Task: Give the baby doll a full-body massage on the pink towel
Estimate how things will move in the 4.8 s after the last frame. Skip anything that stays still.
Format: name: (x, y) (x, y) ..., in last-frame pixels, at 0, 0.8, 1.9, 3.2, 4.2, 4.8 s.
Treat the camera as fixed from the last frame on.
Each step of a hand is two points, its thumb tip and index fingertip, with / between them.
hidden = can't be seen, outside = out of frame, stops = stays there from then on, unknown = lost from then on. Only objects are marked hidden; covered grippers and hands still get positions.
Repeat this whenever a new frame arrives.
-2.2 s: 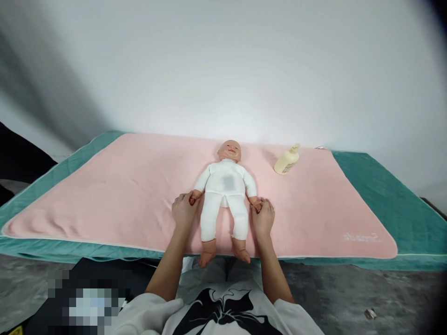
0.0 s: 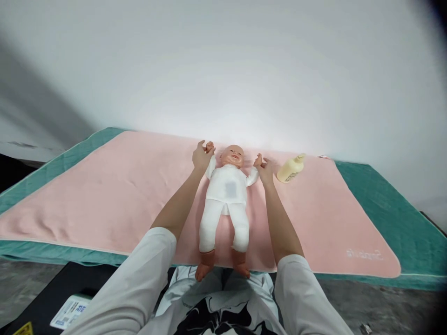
left hand: (213, 149)/(204, 142) (198, 203)/(195, 196) (198, 204)/(196, 196) (177, 185)/(173, 179) (186, 237)/(185, 243) (209, 265)/(199, 249)
right hand: (256, 162)/(262, 158) (258, 213)/(262, 204) (257, 213)/(264, 205) (277, 197)/(281, 194) (278, 188)/(282, 186) (280, 190)/(286, 187)

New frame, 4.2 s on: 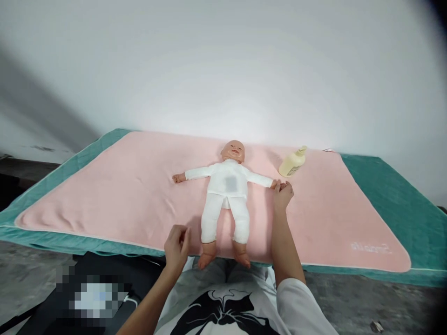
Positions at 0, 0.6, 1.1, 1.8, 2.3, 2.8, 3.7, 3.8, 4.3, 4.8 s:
left hand: (189, 228)/(188, 234) (210, 254)/(201, 240) (192, 249)/(187, 234) (185, 243)/(173, 232) (182, 234)/(166, 223) (209, 197)/(194, 186) (204, 202)/(192, 192) (199, 211)/(186, 202) (193, 253)/(180, 245) (193, 252)/(181, 241)
right hand: (279, 181)/(284, 180) (281, 184)/(287, 181) (282, 182)/(288, 181) (281, 178)/(285, 175) (274, 175)/(281, 170) (246, 181)/(245, 172) (261, 173)/(265, 165) (270, 170)/(275, 165) (278, 176)/(284, 176) (279, 175)/(283, 175)

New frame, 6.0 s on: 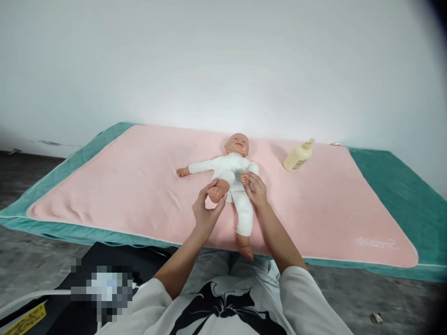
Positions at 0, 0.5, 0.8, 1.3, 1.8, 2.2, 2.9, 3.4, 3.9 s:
left hand: (224, 196)/(215, 183) (220, 204)/(210, 192) (212, 215)/(203, 203) (201, 237)/(194, 227) (199, 244)/(192, 232) (199, 243)/(191, 231) (211, 217)/(200, 204) (218, 210)/(208, 197) (212, 214)/(203, 200)
right hand: (245, 184)/(243, 176) (248, 182)/(249, 175) (268, 173)/(275, 166) (282, 172)/(289, 171) (283, 172)/(290, 172) (282, 173)/(290, 171) (252, 181)/(254, 171) (248, 183)/(246, 175) (261, 177)/(268, 168)

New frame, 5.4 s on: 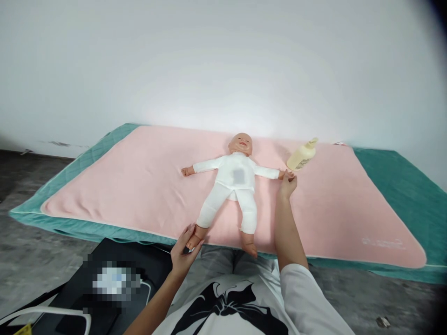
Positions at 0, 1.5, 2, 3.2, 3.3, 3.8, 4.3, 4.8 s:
left hand: (201, 241)/(193, 228) (224, 197)/(215, 185) (224, 197)/(216, 184) (204, 239)/(197, 228) (204, 240)/(197, 228) (203, 242)/(196, 230) (201, 242)/(190, 230) (205, 231)/(194, 221)
right hand: (287, 170)/(287, 173) (251, 182)/(248, 174) (252, 181)/(251, 173) (286, 171)/(291, 170) (286, 171)/(291, 170) (287, 169)/(291, 171) (287, 170)/(291, 170) (272, 174)/(282, 167)

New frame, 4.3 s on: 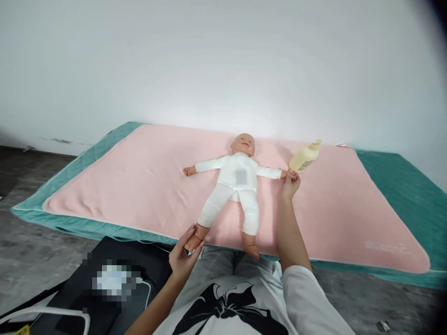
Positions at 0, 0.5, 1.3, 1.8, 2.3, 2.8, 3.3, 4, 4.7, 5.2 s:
left hand: (202, 243)/(191, 230) (207, 231)/(196, 222) (221, 205)/(211, 192) (223, 202)/(212, 190) (213, 218)/(204, 207) (203, 236)/(197, 227) (201, 239)/(196, 230) (202, 237)/(195, 228) (218, 205)/(206, 192) (224, 200)/(214, 187)
right hand: (290, 172)/(293, 171) (275, 175)/(285, 168) (253, 184)/(251, 179) (253, 185)/(251, 180) (266, 177)/(276, 169) (288, 173)/(296, 169) (289, 173)/(295, 174) (284, 172)/(298, 168) (254, 182)/(254, 174) (254, 183)/(251, 176)

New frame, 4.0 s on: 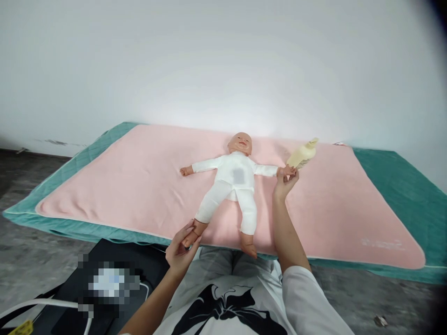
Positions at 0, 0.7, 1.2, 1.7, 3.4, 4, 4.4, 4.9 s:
left hand: (199, 237)/(192, 228) (215, 205)/(203, 192) (221, 200)/(210, 187) (211, 218)/(202, 208) (175, 234)/(173, 221) (186, 169)/(187, 169) (186, 160)/(187, 163) (186, 160)/(182, 160)
right hand: (281, 171)/(296, 167) (252, 182)/(252, 174) (251, 183)/(248, 176) (275, 171)/(286, 164) (289, 176)/(298, 171) (265, 233)/(270, 220) (242, 251)/(257, 233) (267, 246)/(282, 237)

